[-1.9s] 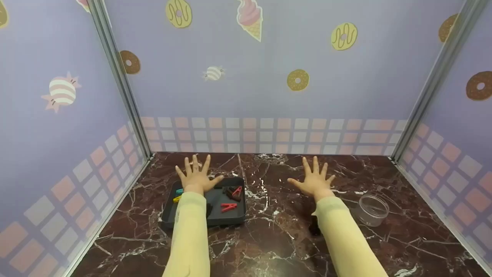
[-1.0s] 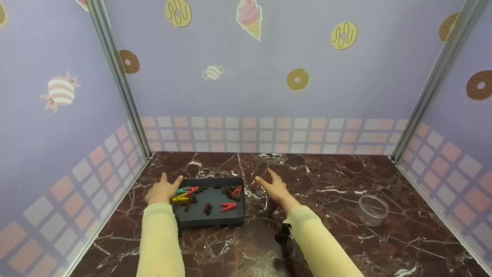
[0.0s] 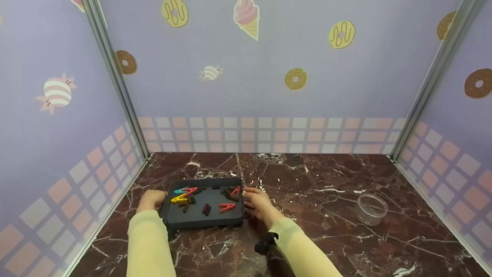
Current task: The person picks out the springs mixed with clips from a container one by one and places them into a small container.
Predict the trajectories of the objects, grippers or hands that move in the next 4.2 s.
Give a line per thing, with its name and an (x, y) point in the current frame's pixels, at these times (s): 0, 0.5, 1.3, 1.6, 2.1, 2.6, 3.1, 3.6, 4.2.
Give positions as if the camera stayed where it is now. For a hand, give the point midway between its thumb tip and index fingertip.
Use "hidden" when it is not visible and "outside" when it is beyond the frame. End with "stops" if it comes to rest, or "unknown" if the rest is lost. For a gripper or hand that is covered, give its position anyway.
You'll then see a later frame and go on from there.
dark gray rectangular tray: (202, 202) (203, 203) (210, 204) (217, 205) (234, 208) (251, 212) (268, 215) (277, 216) (280, 217)
right hand: (241, 188) (240, 192) (246, 193) (253, 194) (270, 197) (287, 200) (302, 204) (313, 207) (315, 209)

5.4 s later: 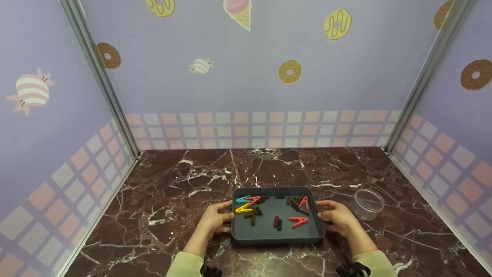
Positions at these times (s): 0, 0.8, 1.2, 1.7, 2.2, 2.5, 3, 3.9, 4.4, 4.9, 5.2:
dark green spring: (280, 225) (280, 225) (280, 225) (280, 225) (280, 225) (279, 224) (279, 225) (286, 216) (298, 207) (315, 199) (327, 195)
right hand: (313, 207) (315, 193) (303, 193) (280, 211) (278, 217) (276, 221) (276, 222) (282, 213) (293, 206) (310, 198) (323, 193)

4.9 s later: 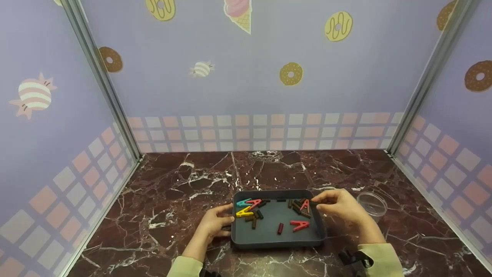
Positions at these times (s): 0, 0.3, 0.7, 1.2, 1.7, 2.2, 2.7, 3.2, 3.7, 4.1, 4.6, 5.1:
dark green spring: (314, 204) (327, 200) (347, 196) (362, 197) (365, 200) (364, 202) hidden hidden hidden hidden hidden (367, 205)
right hand: (312, 201) (324, 196) (343, 193) (359, 194) (362, 198) (361, 199) (362, 199) (361, 199) (356, 193) (344, 189) (331, 189) (314, 193)

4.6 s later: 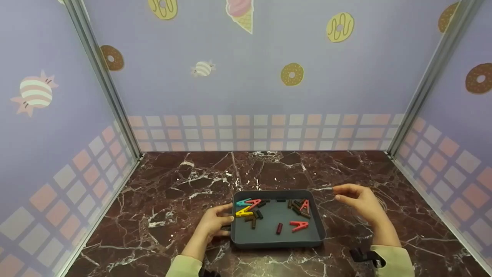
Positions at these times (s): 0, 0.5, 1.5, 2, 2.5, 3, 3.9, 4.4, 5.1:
dark red spring: (279, 229) (279, 229) (279, 229) (279, 228) (277, 229) (277, 222) (295, 209) (312, 203) (339, 195)
right hand: (331, 190) (314, 194) (278, 214) (275, 224) (274, 226) (274, 220) (292, 208) (308, 200) (336, 192)

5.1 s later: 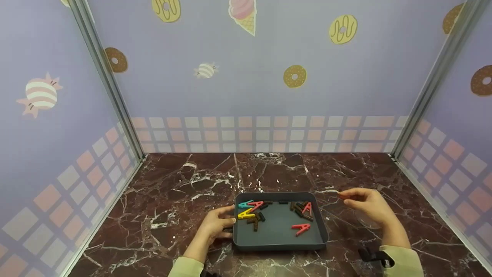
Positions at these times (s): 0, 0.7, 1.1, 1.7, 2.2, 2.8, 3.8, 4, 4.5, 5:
dark red spring: (342, 198) (366, 202) (366, 205) (368, 223) stops
right hand: (339, 195) (361, 199) (364, 202) (362, 202) (360, 198) (350, 193) (324, 196) (316, 200) (303, 212) (304, 211)

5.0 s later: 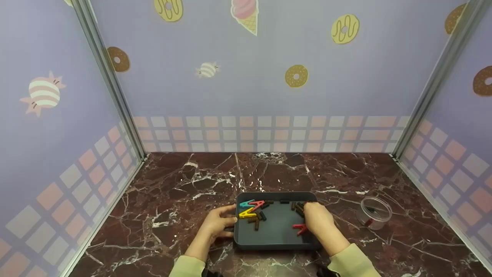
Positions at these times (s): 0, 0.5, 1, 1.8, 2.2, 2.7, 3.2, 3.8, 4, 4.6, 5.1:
brown spring: (303, 218) (299, 219) (293, 220) (293, 216) (302, 211) (321, 204) (340, 199) (358, 197) (363, 197) (368, 203) (368, 205)
right hand: (305, 211) (296, 219) (291, 218) (290, 213) (299, 209) (317, 201) (335, 195) (355, 194) (357, 194) (366, 201) (365, 202)

